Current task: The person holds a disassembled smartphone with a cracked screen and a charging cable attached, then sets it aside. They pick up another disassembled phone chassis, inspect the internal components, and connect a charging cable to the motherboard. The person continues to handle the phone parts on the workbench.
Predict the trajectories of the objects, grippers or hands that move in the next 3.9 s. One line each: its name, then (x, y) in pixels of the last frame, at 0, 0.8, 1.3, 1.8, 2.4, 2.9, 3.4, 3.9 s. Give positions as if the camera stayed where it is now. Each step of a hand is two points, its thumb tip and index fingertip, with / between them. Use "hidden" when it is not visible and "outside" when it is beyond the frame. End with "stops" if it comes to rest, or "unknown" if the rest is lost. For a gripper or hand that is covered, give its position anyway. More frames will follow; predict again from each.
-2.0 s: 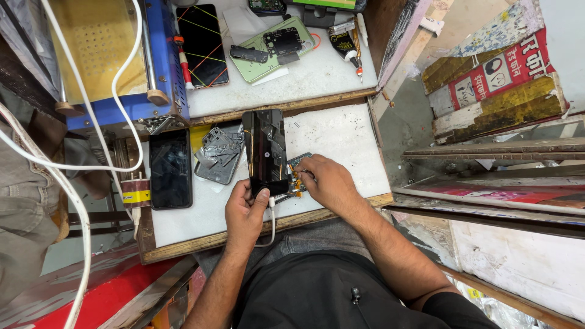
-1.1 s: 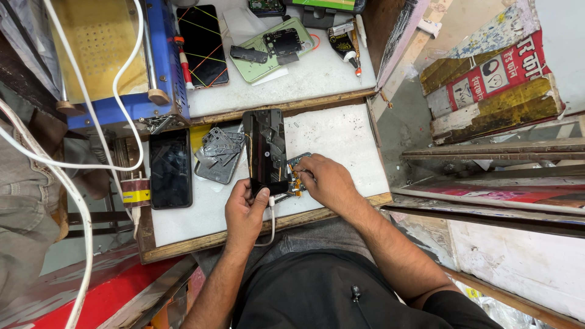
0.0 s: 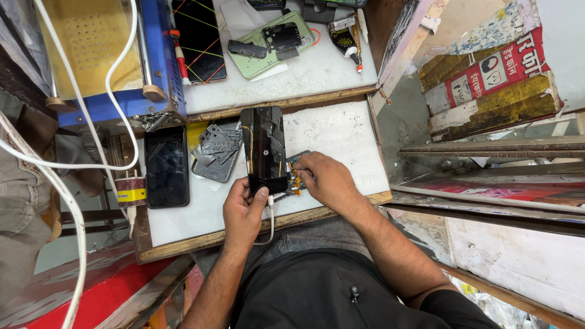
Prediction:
right hand: (299, 173)/(300, 169) (298, 172)/(300, 170) (298, 172)/(300, 169) (312, 140)/(300, 136) (312, 134)/(295, 131) (307, 136)/(293, 132) (304, 137)/(291, 134) (303, 138)/(291, 137)

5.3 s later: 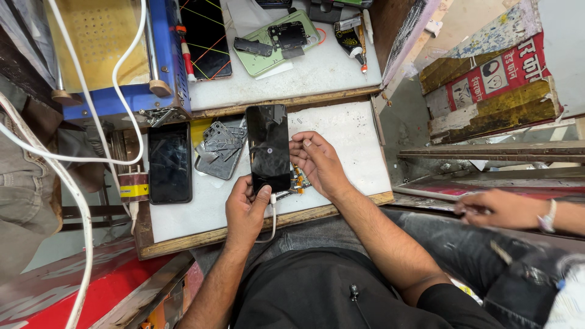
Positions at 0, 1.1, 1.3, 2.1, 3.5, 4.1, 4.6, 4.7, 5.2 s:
opened phone with black screen and blue circuit board: (269, 149) (269, 149) (269, 149) (268, 149) (265, 148) (264, 149) (265, 152) (267, 153) (281, 147)
right hand: (305, 138)/(293, 138) (305, 138)/(293, 140) (306, 139)/(293, 140) (302, 171)/(301, 166) (308, 166)/(304, 159) (300, 178)/(299, 167) (285, 185)/(297, 173) (288, 186)/(298, 175) (292, 187)/(296, 171)

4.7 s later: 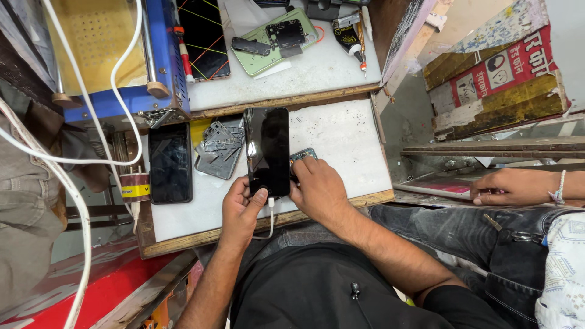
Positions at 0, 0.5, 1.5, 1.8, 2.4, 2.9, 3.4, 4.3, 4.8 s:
opened phone with black screen and blue circuit board: (268, 152) (282, 146) (241, 143) (203, 156) (207, 169) (209, 169) (216, 164) (294, 154) (297, 151)
white charging cable: (271, 219) (281, 216) (261, 216) (236, 225) (236, 233) (236, 234) (243, 229) (254, 213) (260, 205)
left hand: (265, 189)/(264, 181) (277, 187)/(275, 178) (244, 186)/(242, 176) (213, 200)/(212, 184) (215, 210)/(214, 193) (215, 209)/(216, 197) (225, 205)/(223, 193) (266, 203)/(260, 193) (270, 200)/(263, 196)
right hand: (290, 185)/(299, 173) (294, 185)/(297, 170) (314, 165)/(321, 158) (317, 176)/(316, 167) (277, 232)/(273, 199) (274, 239)/(274, 203) (309, 195)/(306, 173) (278, 193)/(281, 163) (289, 164)/(287, 154)

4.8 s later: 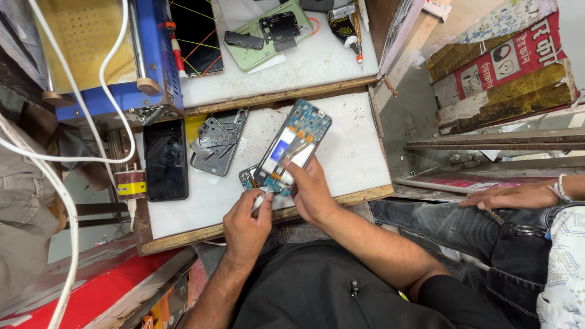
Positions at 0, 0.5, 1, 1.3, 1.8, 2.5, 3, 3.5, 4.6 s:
opened phone with black screen and blue circuit board: (294, 146) (278, 51) (271, 41) stops
phone chassis with shattered screen and green circuit board: (250, 176) (250, 176) (250, 176) (284, 172) (282, 167) (282, 166) (276, 170) stops
white charging cable: (259, 201) (252, 206) (246, 206) (246, 203) (245, 197) (245, 189) (246, 186) hidden hidden
left hand: (268, 196)/(261, 192) (264, 199)/(259, 198) (260, 199)/(256, 196) (271, 204)/(260, 176) (280, 198)/(259, 171) (268, 195)/(252, 178) (271, 192)/(252, 170) (277, 163)/(262, 152) (275, 158)/(269, 157)
right hand: (287, 160)/(285, 150) (273, 55)/(266, 46) (293, 70)/(284, 54) (316, 146)/(312, 127) (307, 154)/(312, 129) (297, 143)/(298, 118) (287, 170)/(287, 122) stops

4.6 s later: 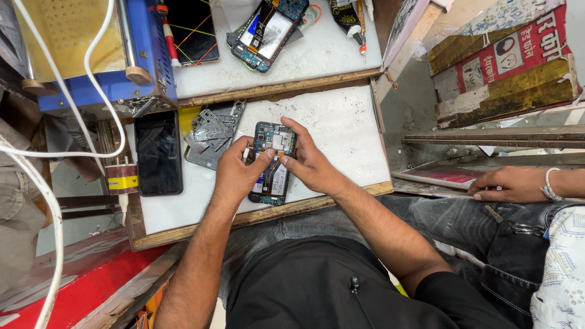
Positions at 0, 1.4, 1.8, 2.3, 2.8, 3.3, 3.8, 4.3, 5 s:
phone chassis with shattered screen and green circuit board: (271, 164) (271, 163) (271, 163) (271, 163) (275, 163) (276, 162) (276, 162) (278, 160) (268, 131)
left hand: (272, 152)/(266, 150) (272, 151)/(267, 152) (270, 150)/(266, 152) (270, 150)/(266, 152) (273, 152)/(267, 150) (267, 154)/(269, 145) (269, 145)/(265, 149) (272, 144)/(267, 147) (258, 155)/(260, 150)
right hand: (282, 160)/(283, 119) (281, 160)/(282, 117) (281, 160)/(282, 117) (281, 160)/(282, 117) (286, 155)/(291, 107) (286, 151)/(290, 106) (283, 151)/(288, 105) (285, 148)/(290, 103) (275, 161)/(272, 126)

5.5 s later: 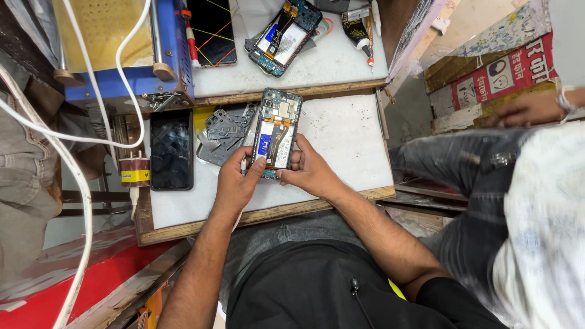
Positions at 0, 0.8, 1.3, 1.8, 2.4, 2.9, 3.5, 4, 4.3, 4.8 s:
phone chassis with shattered screen and green circuit board: (275, 133) (286, 142) (305, 130) (306, 130) (307, 129) (305, 131) (302, 130) (284, 137) (279, 159) (280, 160)
white charging cable: (238, 219) (236, 223) (241, 227) (240, 228) (268, 168) (267, 168) (265, 164) (210, 232) hidden hidden
left hand: (265, 157)/(266, 152) (267, 164)/(268, 159) (262, 167)/(266, 163) (263, 169)/(264, 158) (273, 171)/(272, 157) (270, 171)/(267, 162) (273, 171)/(263, 156) (258, 166)/(255, 153) (252, 174)/(250, 162) (255, 176)/(252, 158)
right hand: (277, 171)/(279, 133) (276, 183)/(271, 172) (282, 164)/(278, 155) (281, 161)/(276, 151) (284, 160)/(279, 149) (280, 164)/(276, 156) (279, 162)/(274, 154) (296, 158)/(312, 122) (304, 148)/(301, 122) (299, 147)/(295, 131)

